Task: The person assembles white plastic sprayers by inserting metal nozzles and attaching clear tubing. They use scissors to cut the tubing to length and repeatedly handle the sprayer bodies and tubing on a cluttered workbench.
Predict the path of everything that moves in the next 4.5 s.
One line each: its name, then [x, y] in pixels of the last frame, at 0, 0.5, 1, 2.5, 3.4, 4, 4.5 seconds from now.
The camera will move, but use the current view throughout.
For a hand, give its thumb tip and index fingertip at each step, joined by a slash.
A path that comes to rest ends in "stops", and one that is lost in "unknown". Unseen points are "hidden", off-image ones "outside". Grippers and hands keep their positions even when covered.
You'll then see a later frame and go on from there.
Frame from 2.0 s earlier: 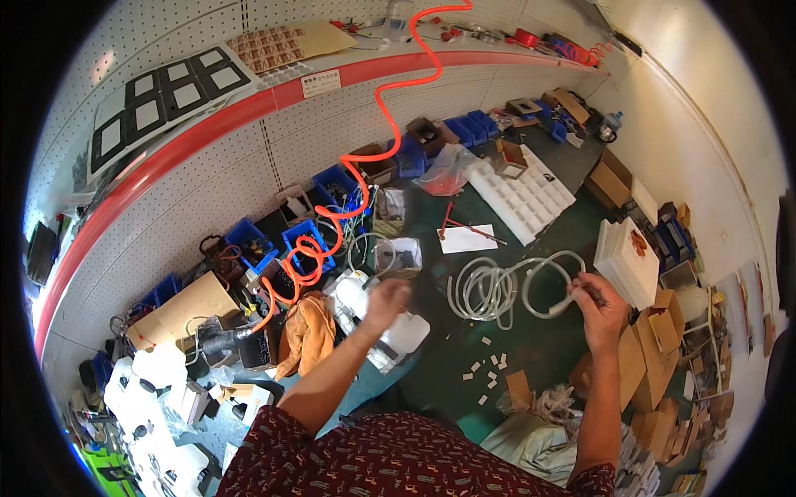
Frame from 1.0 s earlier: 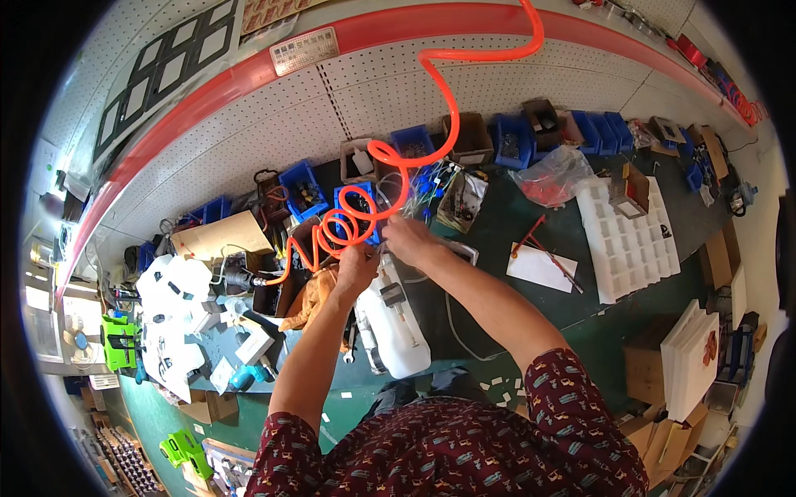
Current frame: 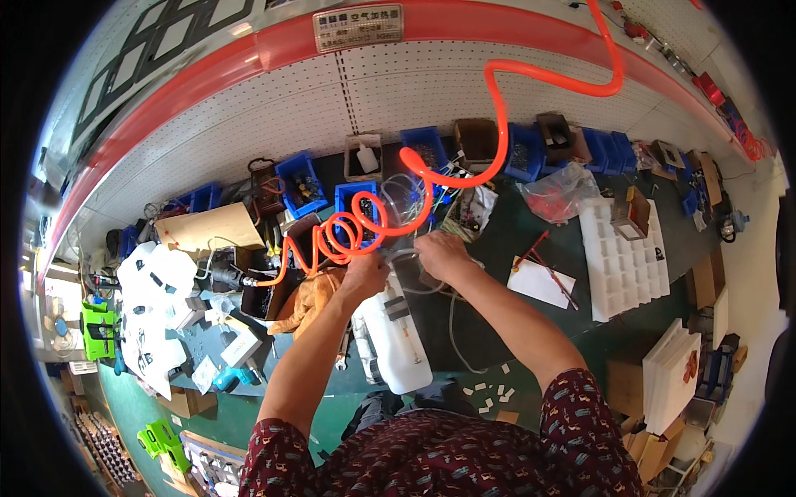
long clear tubing: [417, 267] [441, 279] [467, 257] [452, 262] [461, 309] [459, 306] [457, 293]
black-handled scissors: hidden hidden hidden [142, 341] [420, 313] [419, 308] [414, 303]
left hand: [385, 266]/[381, 275] [378, 267]/[375, 272] [393, 266]/[390, 264] [138, 347]/[132, 334] [409, 340]/[406, 310] [409, 334]/[405, 304] [408, 324]/[404, 308]
right hand: [419, 254]/[420, 252] [465, 295]/[459, 300] [482, 291]/[480, 295] [467, 289]/[465, 294] [438, 250]/[438, 265] [433, 248]/[433, 259] [429, 256]/[432, 242]

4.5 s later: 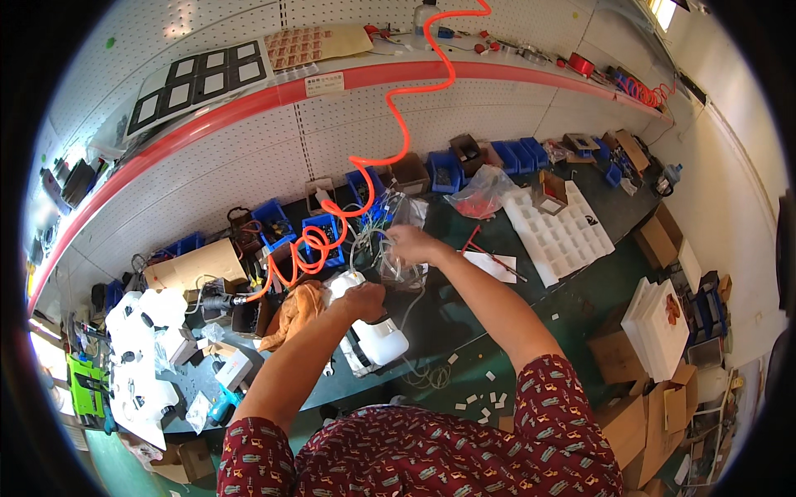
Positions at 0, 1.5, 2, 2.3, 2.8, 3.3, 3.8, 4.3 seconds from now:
long clear tubing: [417, 280] [407, 306] [466, 314] [369, 406] [259, 403] [225, 398] [197, 390] [222, 430]
black-handled scissors: [383, 293] [297, 397] [294, 376] stops
left hand: [382, 311]/[376, 302] [318, 405]/[315, 410] [318, 383]/[305, 369] [330, 415]/[329, 398] [252, 415]/[254, 411] [231, 413]/[232, 410] [198, 404]/[205, 403] [189, 414]/[194, 417]
right hand: [387, 251]/[387, 244] [410, 319]/[415, 318] [477, 343]/[481, 343] [367, 410]/[370, 405] [269, 404]/[266, 401] [222, 403]/[219, 404] [204, 402]/[208, 397] [263, 408]/[261, 413]

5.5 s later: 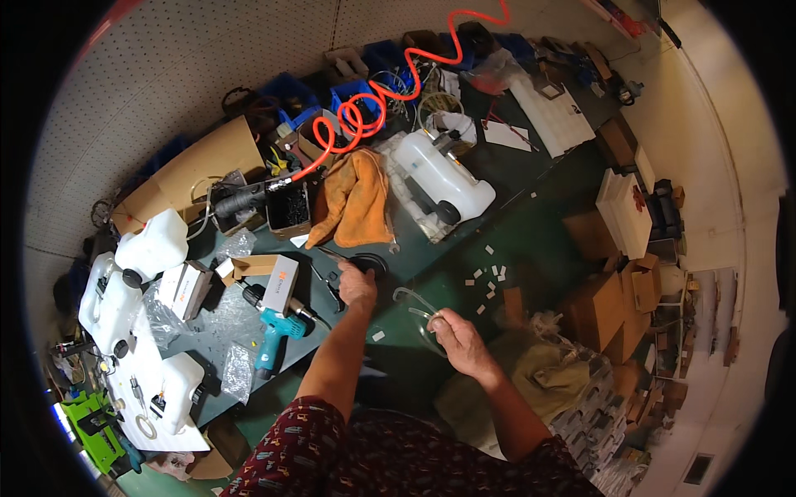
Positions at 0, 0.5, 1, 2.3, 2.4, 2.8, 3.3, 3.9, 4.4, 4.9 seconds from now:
long clear tubing: [418, 313] [432, 313] [440, 311] [490, 328] [472, 329] [393, 248] [229, 346] [134, 427] [153, 461] [151, 470]
black-handled scissors: [358, 263] [361, 263] [404, 361] [389, 294] [367, 281] [313, 272] hidden hidden hidden hidden
left hand: [372, 271]/[347, 269] [376, 273]/[350, 272] [421, 387]/[433, 371] [389, 313]/[379, 303] [369, 297]/[358, 288] [319, 329]/[311, 318] [187, 426]/[191, 418] [132, 450]/[136, 441] [142, 463]/[143, 458] [140, 462]/[139, 459]
right hand: [436, 320]/[432, 329] [452, 318]/[449, 325] [466, 323]/[467, 323] [508, 318]/[499, 325] [489, 312]/[480, 316] [418, 226]/[414, 209] [207, 317]/[211, 309] [150, 423]/[147, 414] [136, 406]/[124, 384] [129, 412]/[119, 402]

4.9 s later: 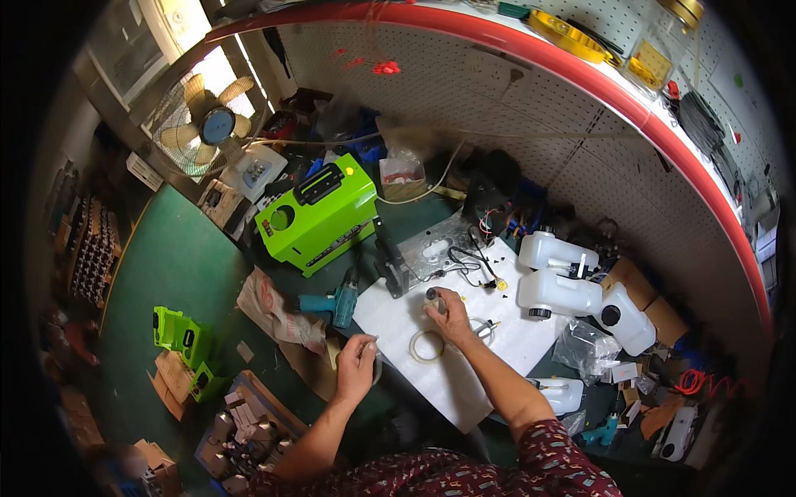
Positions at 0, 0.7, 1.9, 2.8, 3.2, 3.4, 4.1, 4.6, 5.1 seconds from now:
long clear tubing: [377, 367] [410, 388] [409, 388] [413, 362] [471, 390] [459, 383] stops
small bottle with dark cap: [437, 301] [436, 335] [430, 334] [450, 297] stops
left hand: [374, 345]/[375, 341] [398, 338]/[406, 336] [404, 340]/[410, 340] [408, 341]/[412, 345] [480, 380]/[480, 382] [488, 385]/[488, 387] [491, 385]/[491, 391] stops
right hand: [428, 310]/[432, 291] [440, 347]/[438, 323] [444, 340]/[433, 321] [474, 315]/[481, 292] [525, 389]/[527, 378] [512, 395]/[515, 379] [508, 396]/[511, 385] stops

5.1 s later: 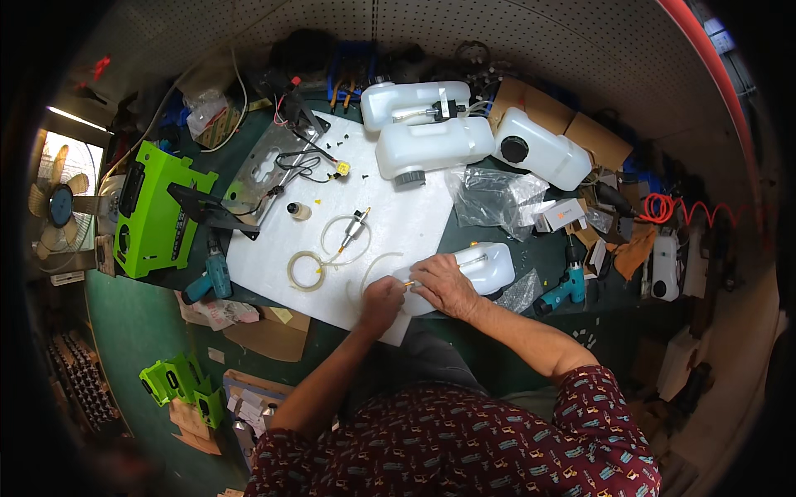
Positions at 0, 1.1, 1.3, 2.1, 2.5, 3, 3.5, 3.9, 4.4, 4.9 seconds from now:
long clear tubing: [356, 293] [356, 292] [358, 293] [406, 334] [482, 282] [474, 295] [471, 300] [468, 299] [470, 300] [488, 326]
white plastic tank with metal nozzle: [461, 276] [464, 274] [464, 275] [462, 269] [430, 253] [417, 266] [421, 266] [422, 265] [418, 268] [425, 264]
left hand: [402, 285]/[403, 293] [399, 286]/[399, 296] [403, 286]/[400, 295] [405, 314]/[407, 316] [452, 327]/[450, 331] [404, 313]/[459, 282] [408, 305]/[451, 274] [409, 307]/[449, 277] [404, 308]/[446, 278] [403, 288]/[451, 263]
right hand: [417, 292]/[415, 278] [417, 292]/[414, 278] [419, 291]/[416, 277] [431, 302]/[424, 286] [451, 308]/[456, 290] [431, 322]/[438, 318] [426, 319]/[429, 315] [423, 319]/[424, 319] [422, 318]/[425, 320] [448, 320]/[457, 315]

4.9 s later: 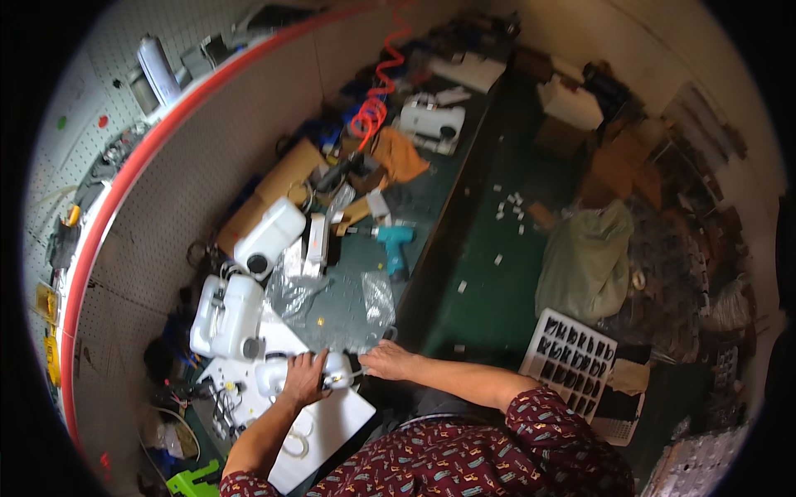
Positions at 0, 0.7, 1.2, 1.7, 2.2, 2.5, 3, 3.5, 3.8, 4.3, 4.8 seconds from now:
long clear tubing: [388, 335] [359, 171] [459, 88] hidden hidden hidden hidden hidden hidden hidden hidden
white plastic tank with metal nozzle: [302, 374] [436, 209] [491, 92] [457, 91] [449, 97] stops
white plastic tank with black cap: [269, 237] [269, 237] [269, 237] [269, 237] [269, 237] [269, 237] [268, 241] [232, 228] [263, 278] [304, 312] [342, 304]
short clear tube piece: [324, 392] [324, 392] [324, 392] [324, 392] [324, 392] [324, 392] [324, 392] [324, 392] [324, 392] [324, 392] [306, 354]
left hand: [328, 392]/[319, 350] [412, 210]/[386, 198] [455, 192]/[440, 193] [434, 343]/[420, 358] [406, 356]/[399, 370] [303, 309]/[296, 319] [258, 254]/[251, 276] [212, 266]/[197, 264] [242, 323]/[216, 321] [311, 384]/[290, 383] [310, 381]/[306, 379]
right hand: [367, 369]/[365, 360] [440, 251]/[427, 223] [481, 126]/[493, 116] [447, 107]/[448, 101] [464, 113]/[468, 114] [490, 193]/[491, 192] [514, 281]/[513, 281] [363, 221]/[357, 227] [314, 236]/[294, 268] [346, 269]/[331, 291] [382, 292]/[377, 286]

